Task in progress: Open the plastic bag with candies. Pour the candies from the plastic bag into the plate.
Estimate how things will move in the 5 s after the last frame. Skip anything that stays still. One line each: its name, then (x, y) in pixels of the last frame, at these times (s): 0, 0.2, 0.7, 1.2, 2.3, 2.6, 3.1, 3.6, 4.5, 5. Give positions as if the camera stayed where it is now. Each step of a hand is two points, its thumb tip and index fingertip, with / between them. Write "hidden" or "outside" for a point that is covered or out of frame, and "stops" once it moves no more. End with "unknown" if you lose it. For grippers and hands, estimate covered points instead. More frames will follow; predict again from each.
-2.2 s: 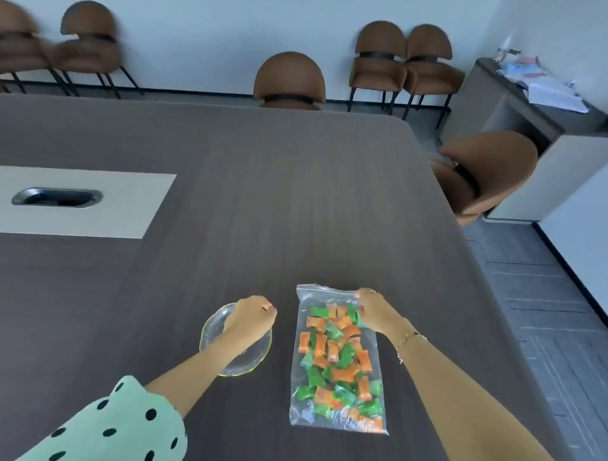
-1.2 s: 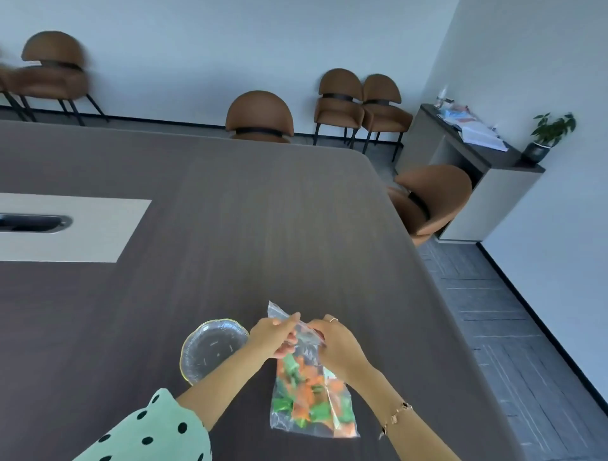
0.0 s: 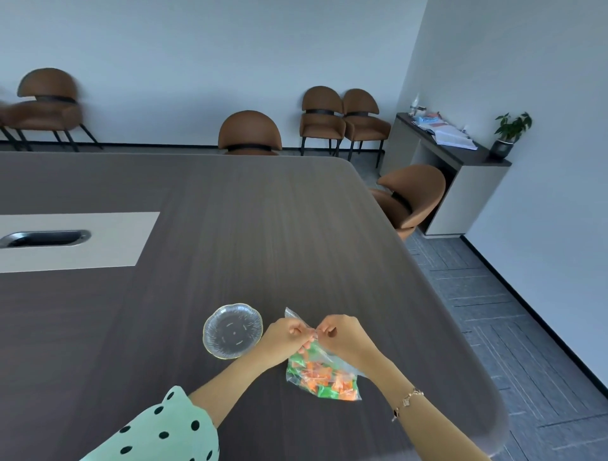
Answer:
clear plastic zip bag: (318, 361) (320, 358) (317, 360) (306, 361) (263, 345) (237, 367) (234, 360) (232, 352) (232, 348) (225, 339)
orange and green wrapped candies: (321, 376) (323, 380) (324, 380) (310, 388) (277, 401) (254, 412) (251, 399) (250, 385) (244, 361) (240, 345)
left hand: (314, 331)/(313, 343) (307, 347)/(306, 359) (289, 357)/(282, 371) (266, 346)/(259, 362) (241, 371)/(236, 338) (234, 390)/(230, 377) (233, 383)/(235, 375) (229, 370)/(230, 366) (221, 356)/(222, 361) (213, 341)/(218, 348)
right hand: (325, 331)/(320, 337) (337, 313)/(332, 318) (337, 320)/(332, 313) (355, 310)/(342, 308) (267, 336)/(264, 357) (245, 363)/(243, 377) (225, 359)/(237, 375) (228, 347)/(229, 365) (232, 346)/(231, 348) (240, 338)/(232, 332)

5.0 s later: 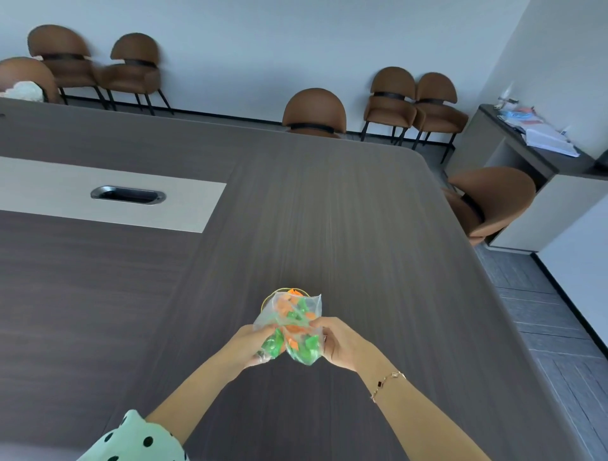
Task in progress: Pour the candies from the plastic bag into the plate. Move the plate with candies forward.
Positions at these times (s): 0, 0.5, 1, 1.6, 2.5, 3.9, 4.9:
clear plastic zip bag: (290, 327) (288, 323) (287, 317) (289, 301) (291, 276) (215, 322) (209, 319)
orange and green wrapped candies: (294, 331) (291, 327) (291, 321) stops
left hand: (279, 327)/(280, 333) (274, 320)/(279, 324) (286, 328)/(296, 308) (267, 296)/(265, 316) (273, 265)/(274, 269) (194, 334)/(186, 300) (256, 321)/(256, 315)
right hand: (306, 329)/(296, 320) (303, 314)/(301, 322) (288, 301)/(279, 302) (320, 291)/(309, 292) (326, 262)/(328, 274) (299, 338)/(291, 336) (320, 322)/(313, 325)

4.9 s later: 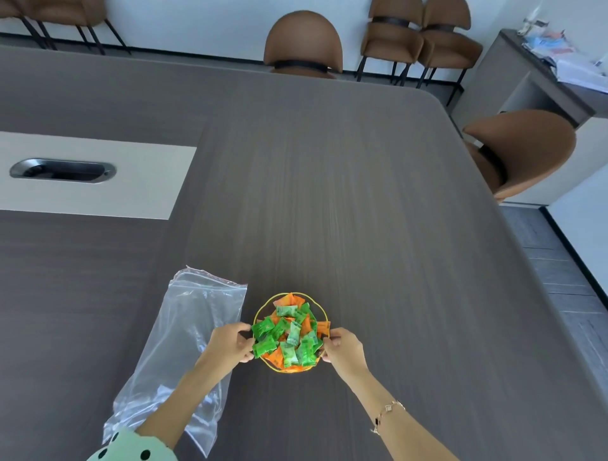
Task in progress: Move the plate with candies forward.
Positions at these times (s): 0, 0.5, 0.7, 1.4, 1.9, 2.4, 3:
orange and green wrapped candies: (290, 335) (293, 336) (299, 328) (322, 228) (322, 194) (316, 187) (317, 187)
gold-rimmed glass plate: (291, 333) (294, 334) (300, 326) (322, 227) (322, 193) (316, 186) (317, 187)
left hand: (247, 343)/(247, 332) (253, 345)/(257, 348) (258, 335)/(262, 339) (281, 229)/(288, 234) (290, 193)/(296, 199) (290, 187)/(300, 185) (294, 188)/(294, 185)
right hand: (330, 338)/(322, 341) (332, 338)/(323, 337) (338, 331)/(329, 331) (359, 235)/(350, 234) (349, 198)/(342, 198) (342, 193)/(335, 191) (342, 193)/(339, 194)

